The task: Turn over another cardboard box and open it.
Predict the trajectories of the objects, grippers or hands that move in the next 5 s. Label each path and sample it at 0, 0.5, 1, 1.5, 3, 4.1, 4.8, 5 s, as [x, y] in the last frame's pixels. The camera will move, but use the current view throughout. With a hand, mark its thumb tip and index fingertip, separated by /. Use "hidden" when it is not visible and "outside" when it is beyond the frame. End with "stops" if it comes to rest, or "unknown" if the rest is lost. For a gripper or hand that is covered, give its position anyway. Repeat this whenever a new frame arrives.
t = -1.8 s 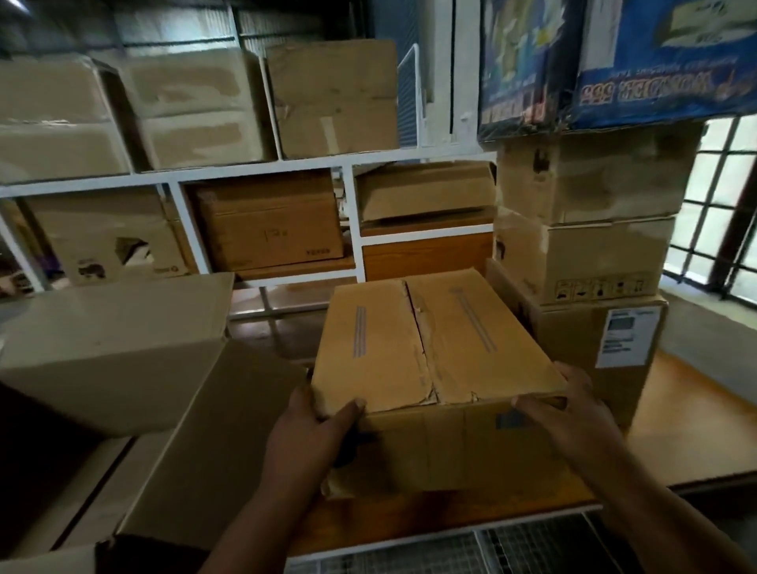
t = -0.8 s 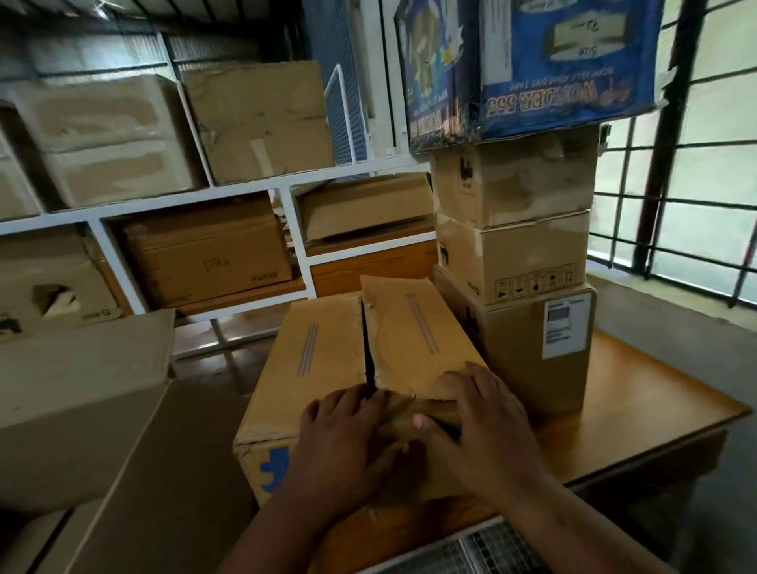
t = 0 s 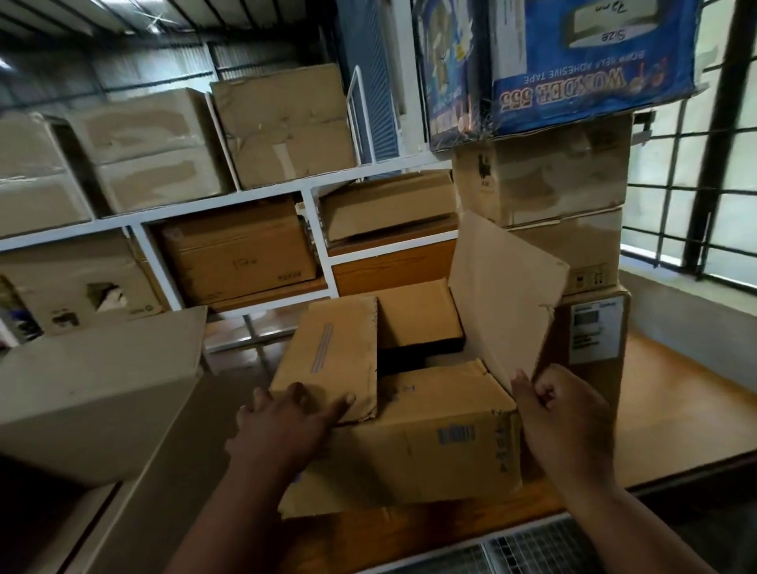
tan Flipkart cardboard box: [402, 396] [368, 405] [333, 404] [374, 396] [402, 429] [397, 423] [415, 442] [438, 441]
left hand: [352, 390]/[307, 386] [340, 443]/[320, 439] [417, 479]/[422, 429] [298, 435]/[241, 391] [396, 417]/[378, 407] [392, 334]/[375, 340] [473, 306]/[488, 312] [575, 359]/[595, 380]
right hand: [515, 377]/[533, 403] [469, 361]/[451, 337] [376, 368]/[384, 364] [392, 336]/[406, 325] [424, 500]/[436, 480] [420, 483]/[454, 462] [522, 412]/[535, 352] [566, 426]/[590, 358]

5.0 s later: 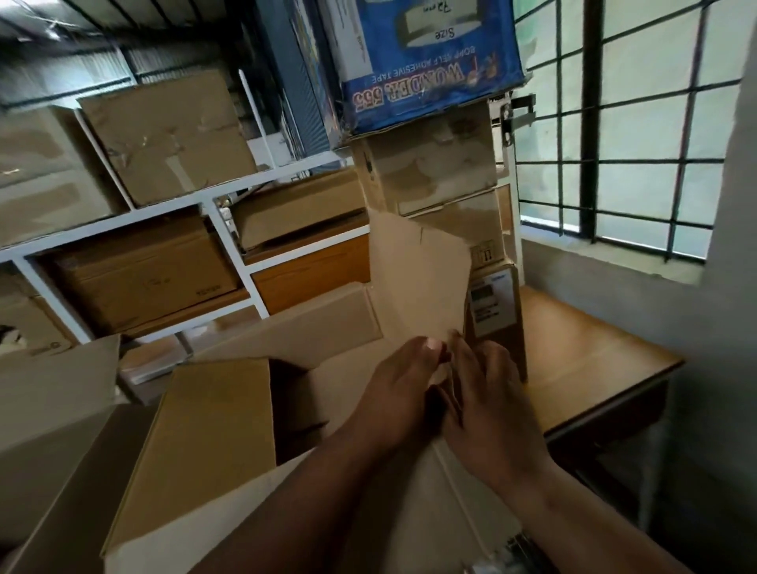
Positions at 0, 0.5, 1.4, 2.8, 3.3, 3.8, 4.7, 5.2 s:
tan Flipkart cardboard box: [319, 432] [316, 450] [261, 466] [260, 467] [289, 452] [257, 405] outside outside
left hand: [429, 337]/[454, 353] [284, 425]/[278, 420] [172, 514]/[88, 479] [103, 492]/[118, 508] unknown
right hand: [442, 397]/[458, 333] [334, 399]/[341, 385] [120, 370]/[138, 342] [406, 380]/[407, 302] [427, 377]/[445, 365] [390, 310]/[402, 344] outside/[11, 381] outside

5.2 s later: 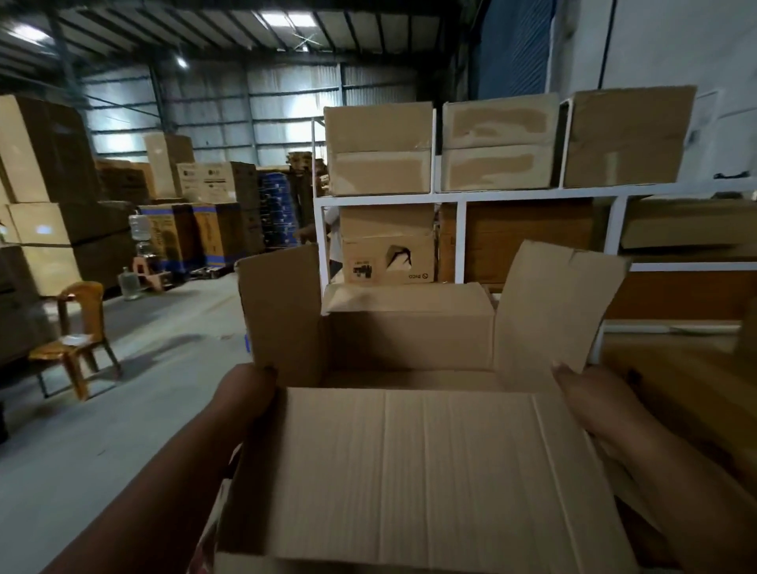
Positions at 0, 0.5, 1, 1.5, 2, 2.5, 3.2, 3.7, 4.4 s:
tan Flipkart cardboard box: [414, 396] [403, 412] [402, 424] [406, 428] [523, 427] [427, 427] [405, 443] [407, 423] [408, 423]
left hand: [267, 365]/[270, 388] [266, 390]/[256, 410] [245, 393]/[221, 405] [552, 428]/[528, 441] [610, 437]/[590, 441] [412, 420]/[410, 421] [412, 421]/[407, 408] [405, 387]/[408, 364] [419, 388]/[421, 368]
right hand: [552, 357]/[553, 377] [559, 378]/[563, 376] [569, 398]/[570, 381] [629, 411]/[617, 411] [694, 408]/[674, 401] [513, 400]/[490, 399] [443, 484]/[430, 476] [445, 440]/[453, 453] [452, 441]/[438, 426]

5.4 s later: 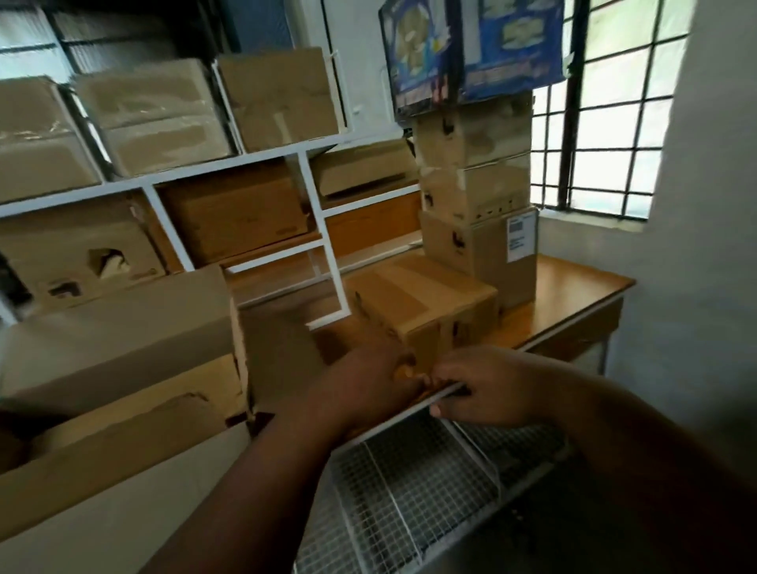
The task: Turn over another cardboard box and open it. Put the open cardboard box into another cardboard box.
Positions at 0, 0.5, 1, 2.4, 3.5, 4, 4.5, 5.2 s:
orange-brown cardboard box with black logo: [420, 308] [420, 308] [429, 307] [439, 287] [418, 318] [417, 322] [388, 349] [409, 346]
left hand: [430, 377]/[423, 366] [465, 304]/[455, 307] [409, 309]/[389, 305] [410, 242]/[393, 221] [401, 322]/[392, 328] [342, 358]/[335, 370] [315, 355]/[320, 380] [357, 347]/[340, 355]
right hand: [429, 405]/[433, 404] [474, 317]/[470, 310] [495, 307]/[497, 297] [495, 205]/[495, 180] [395, 290]/[406, 283] [364, 334]/[374, 307] [423, 350]/[380, 328] [449, 334]/[399, 303]

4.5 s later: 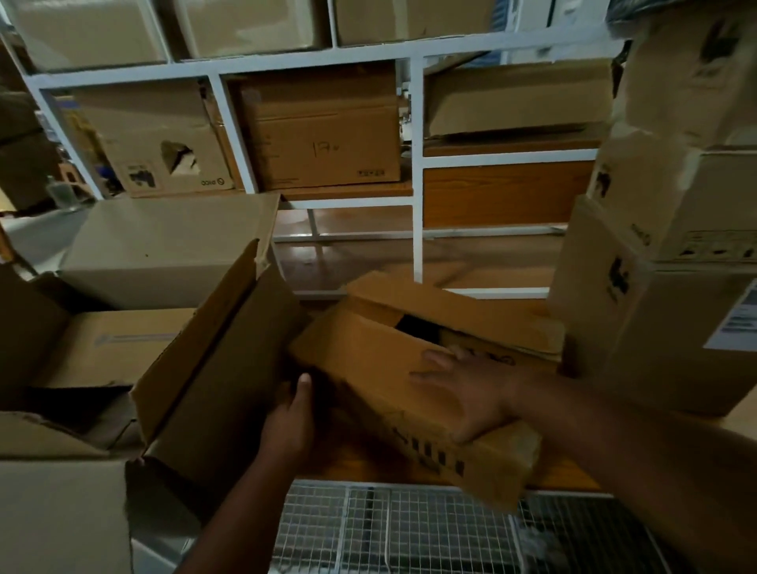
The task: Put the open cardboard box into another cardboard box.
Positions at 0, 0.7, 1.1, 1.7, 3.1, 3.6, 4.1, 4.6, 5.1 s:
orange-brown cardboard box with black logo: [426, 385] [469, 397] [479, 389] [477, 395] [472, 407] [505, 401] [535, 399] [528, 413] [466, 391]
left hand: [301, 373]/[308, 397] [356, 391]/[335, 385] [358, 376]/[334, 348] [433, 427]/[422, 413] [467, 355]/[458, 330] [600, 325]/[619, 357] [692, 353]/[673, 353] [494, 391]/[486, 383] [333, 443]/[313, 421]
right hand: [451, 442]/[408, 371] [502, 445]/[454, 347] [478, 398]/[467, 317] [466, 437]/[462, 396] [489, 429]/[488, 423] [596, 426]/[623, 360] [661, 403]/[662, 393] [564, 424]/[558, 420] [369, 408]/[393, 340]

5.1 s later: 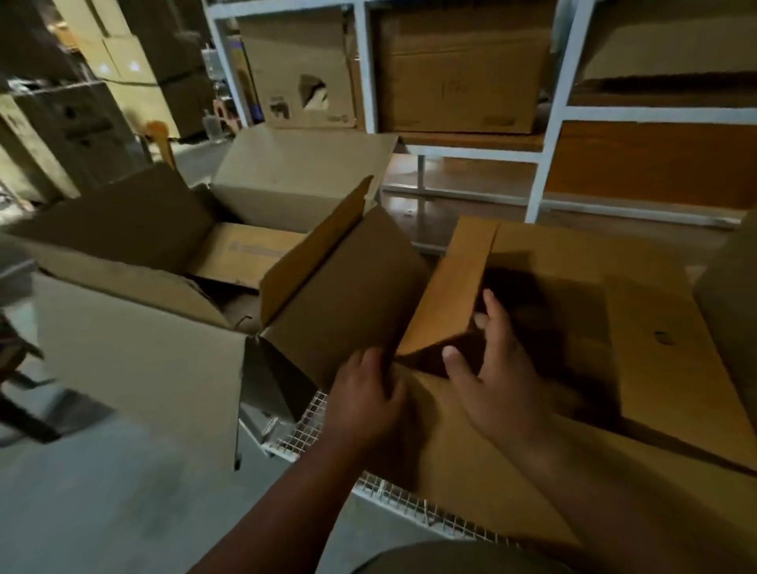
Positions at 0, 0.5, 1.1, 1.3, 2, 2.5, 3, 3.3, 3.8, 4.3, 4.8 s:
orange-brown cardboard box with black logo: [556, 361] [537, 375] [560, 392] [565, 393] [642, 229] [555, 93] [227, 100] [154, 131] [156, 213] [149, 230] [177, 244]
left hand: [407, 374]/[391, 352] [401, 344]/[395, 361] [408, 348]/[399, 359] [402, 349]/[397, 346] [418, 143]/[405, 173] outside/[286, 4] [74, 36]/[92, 62] [39, 87]/[57, 110] [66, 179]/[78, 196] [71, 192]/[76, 208] [101, 228]/[109, 235]
right hand: [449, 349]/[488, 291] [434, 376]/[437, 341] [744, 453]/outside outside outside outside [389, 19]/[395, 54] [257, 58]/[257, 93] [251, 187]/[245, 203] [230, 191]/[236, 219] [265, 254]/[272, 261]

